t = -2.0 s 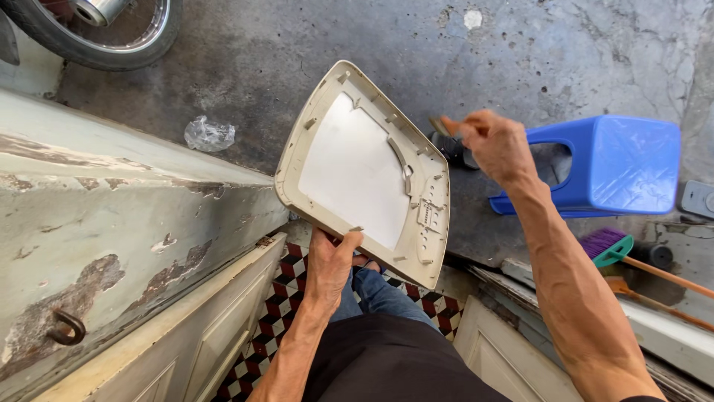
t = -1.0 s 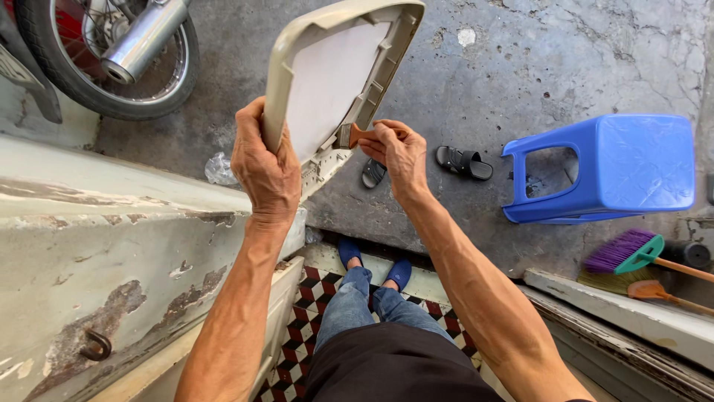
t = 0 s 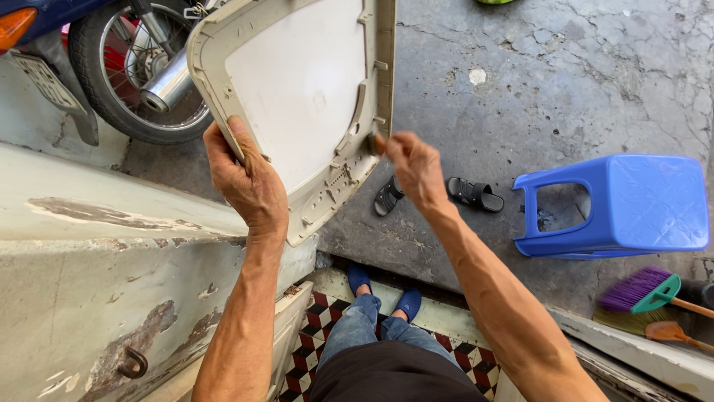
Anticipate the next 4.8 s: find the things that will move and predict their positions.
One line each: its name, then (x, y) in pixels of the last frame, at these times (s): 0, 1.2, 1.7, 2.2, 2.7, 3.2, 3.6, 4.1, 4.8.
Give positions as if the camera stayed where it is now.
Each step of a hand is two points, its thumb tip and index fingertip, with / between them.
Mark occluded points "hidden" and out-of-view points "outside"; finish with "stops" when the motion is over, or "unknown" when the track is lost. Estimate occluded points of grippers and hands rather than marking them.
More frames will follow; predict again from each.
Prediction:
beige plastic cooktop cover with white panel: (303, 98) (324, 31) (397, 34) (406, 96) (315, 167) (278, 236) (204, 279) (258, 255) (369, 355)
small paintbrush with orange handle: (379, 144) (342, 119) (337, 136) (282, 20) (268, 116) (322, 153) (326, 243) (440, 324) outside
left hand: (235, 125)/(246, 124) (254, 64)/(259, 53) (302, 77)/(311, 69) (330, 108)/(338, 105) (252, 173)/(259, 170) (220, 254)/(221, 250) (131, 298)/(129, 293) (180, 266)/(197, 261) (323, 278)/(335, 283)
right hand: (395, 138)/(390, 136) (397, 138)/(388, 129) (382, 162)/(374, 150) (370, 51)/(367, 46) (324, 131)/(322, 120) (324, 170)/(313, 159) (345, 232)/(342, 226) (452, 328)/(444, 320) outside

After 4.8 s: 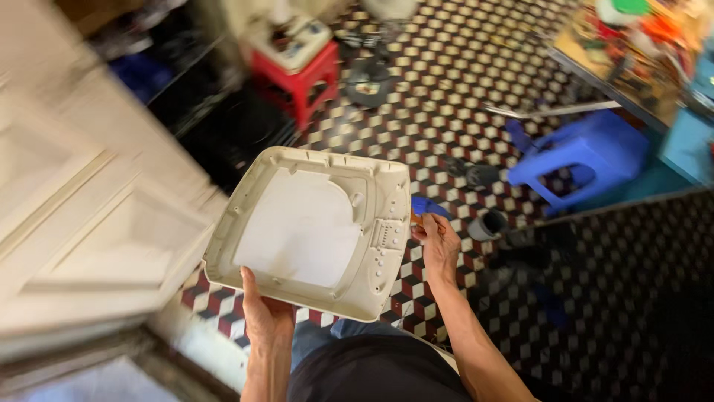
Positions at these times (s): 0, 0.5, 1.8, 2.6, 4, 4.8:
beige plastic cooktop cover with white panel: (310, 232) (351, 231) (586, 112) (662, 120) (702, 137) (702, 171)
small paintbrush with orange handle: (416, 219) (432, 298) (592, 273) (582, 274) stops
crumpled white tissue: hidden hidden hidden outside (690, 219) (697, 180)
left hand: (244, 273)/(258, 258) (286, 213)/(304, 215) (577, 79)/(566, 90) (672, 85)/(655, 96) outside/(693, 116) outside/(703, 164)
right hand: (428, 217)/(422, 216) (437, 310)/(429, 306) (598, 264)/(585, 264) (660, 170)/(646, 163) (690, 220)/(687, 219) (690, 183)/(691, 178)

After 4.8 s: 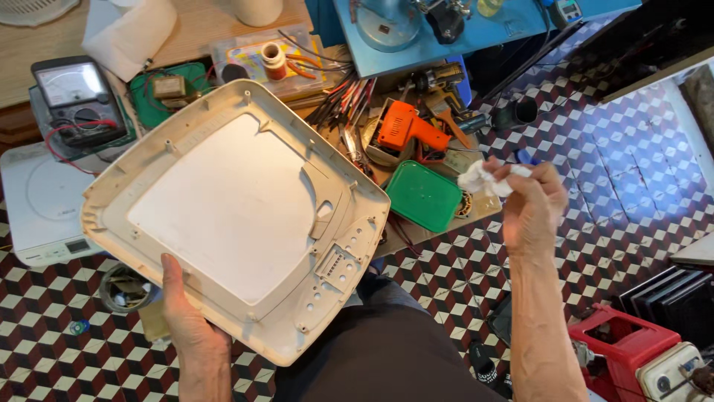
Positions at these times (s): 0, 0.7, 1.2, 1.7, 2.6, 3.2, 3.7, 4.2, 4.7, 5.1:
beige plastic cooktop cover with white panel: (236, 218) (381, 237) (434, 228) (468, 216) (466, 190) (449, 193) (456, 191) (460, 188) (509, 185) (482, 174)
crumpled white tissue: (484, 178) (521, 198) (492, 167) (451, 167) (473, 169) (488, 163) (526, 185) (509, 174) (492, 173) (489, 173)
left hand: (167, 256)/(183, 238) (338, 268)/(337, 255) (411, 243)/(381, 240) (453, 222)/(409, 225) (445, 207)/(399, 223) (420, 221)/(391, 218) (424, 219)/(405, 213) (430, 216)/(422, 221) (511, 208)/(468, 230) (571, 186)/(543, 191)
right hand: (516, 174)/(529, 182) (535, 170)/(535, 167) (489, 170)/(479, 164) (443, 170)/(441, 163) (469, 175)/(465, 174) (484, 165)/(476, 165) (496, 184)/(491, 179) (489, 170)/(480, 169) (486, 176)/(479, 176) (482, 176)/(476, 177)

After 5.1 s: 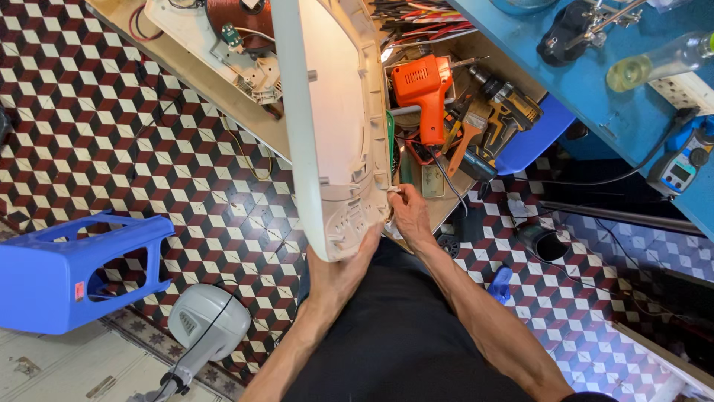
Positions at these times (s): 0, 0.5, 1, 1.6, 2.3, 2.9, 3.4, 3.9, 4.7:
beige plastic cooktop cover with white panel: (337, 117) (324, 119) (340, 117) (340, 120) (337, 113) (334, 106) (333, 107) (320, 106) (250, 116)
crumpled white tissue: (394, 192) (393, 185) (392, 172) (389, 151) (399, 168) (400, 161) (392, 167) (395, 136) (389, 84)
left hand: (380, 238)/(364, 212) (361, 228)/(362, 226) (350, 235)/(350, 230) (360, 236)/(362, 231) (360, 233)/(362, 237) (356, 231)/(359, 233) (361, 233)/(366, 235) (340, 232)/(344, 225) (250, 239)/(250, 222)
right hand: (393, 194)/(393, 193) (393, 188)/(396, 185) (390, 174)/(396, 172) (387, 149)/(394, 147) (396, 142)/(401, 141) (398, 129)/(400, 130) (392, 129)/(396, 133) (396, 93)/(400, 99) (383, 80)/(385, 75)

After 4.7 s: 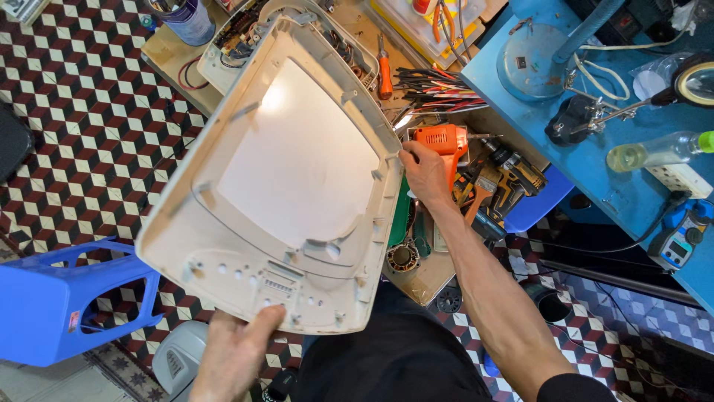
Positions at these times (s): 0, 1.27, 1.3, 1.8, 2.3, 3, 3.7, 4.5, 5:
beige plastic cooktop cover with white panel: (288, 184) (330, 177) (329, 178) (341, 175) (341, 177) (348, 178) (341, 152) (336, 137) (336, 152)
crumpled white tissue: (407, 154) (392, 218) (393, 231) (388, 228) (386, 232) (393, 225) (408, 151) (399, 138) (400, 173)
left hand: (279, 303)/(278, 284) (277, 134)/(245, 59) (278, 133)/(242, 57) (291, 129)/(282, 57) (290, 134)/(290, 53) (286, 138)/(282, 41) (281, 124)/(272, 26) (268, 110)/(256, 51) (272, 122)/(260, 65)
right hand: (402, 151)/(403, 146) (399, 221)/(401, 215) (395, 224)/(399, 218) (390, 226)/(395, 224) (386, 229)/(390, 225) (395, 225)/(398, 220) (413, 151)/(416, 150) (402, 134)/(409, 138) (402, 171)/(408, 175)

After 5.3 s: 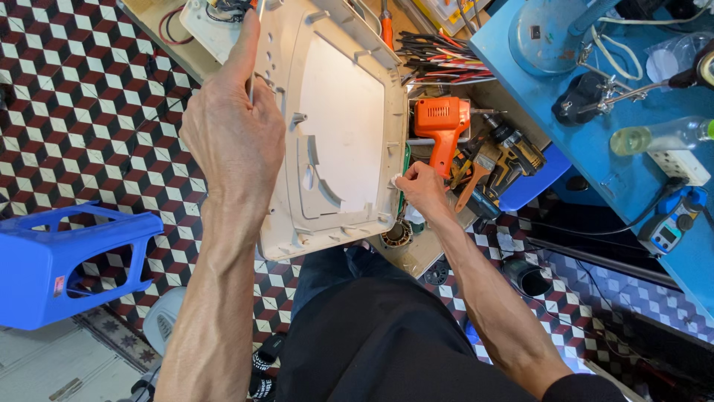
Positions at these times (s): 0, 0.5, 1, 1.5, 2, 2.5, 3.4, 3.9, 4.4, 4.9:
beige plastic cooktop cover with white panel: (332, 128) (329, 124) (329, 132) (324, 137) (335, 148) (341, 149) (336, 165) (321, 160) outside (251, 56)
crumpled white tissue: (398, 182) (386, 195) (416, 104) (393, 141) (389, 62) (389, 50) (272, 30) (328, 44) (358, 152) hidden
left hand: (257, 79)/(243, 20) (246, 88)/(230, 26) (228, 96)/(205, 44) (225, 103)/(211, 56) (243, 128)/(219, 74) (257, 132)/(238, 70) (255, 137)/(229, 84) (238, 143)/(213, 99) (112, 100)/(55, 50) (30, 55)/(139, 62)
right hand: (396, 180)/(407, 184) (387, 191)/(390, 190) (456, 96)/(457, 82) (398, 157)/(399, 147) (397, 55)/(398, 55) (395, 44)/(402, 40) (281, 22)/(281, 8) (335, 52)/(334, 23) (370, 115)/(342, 110) (393, 43)/(380, 47)

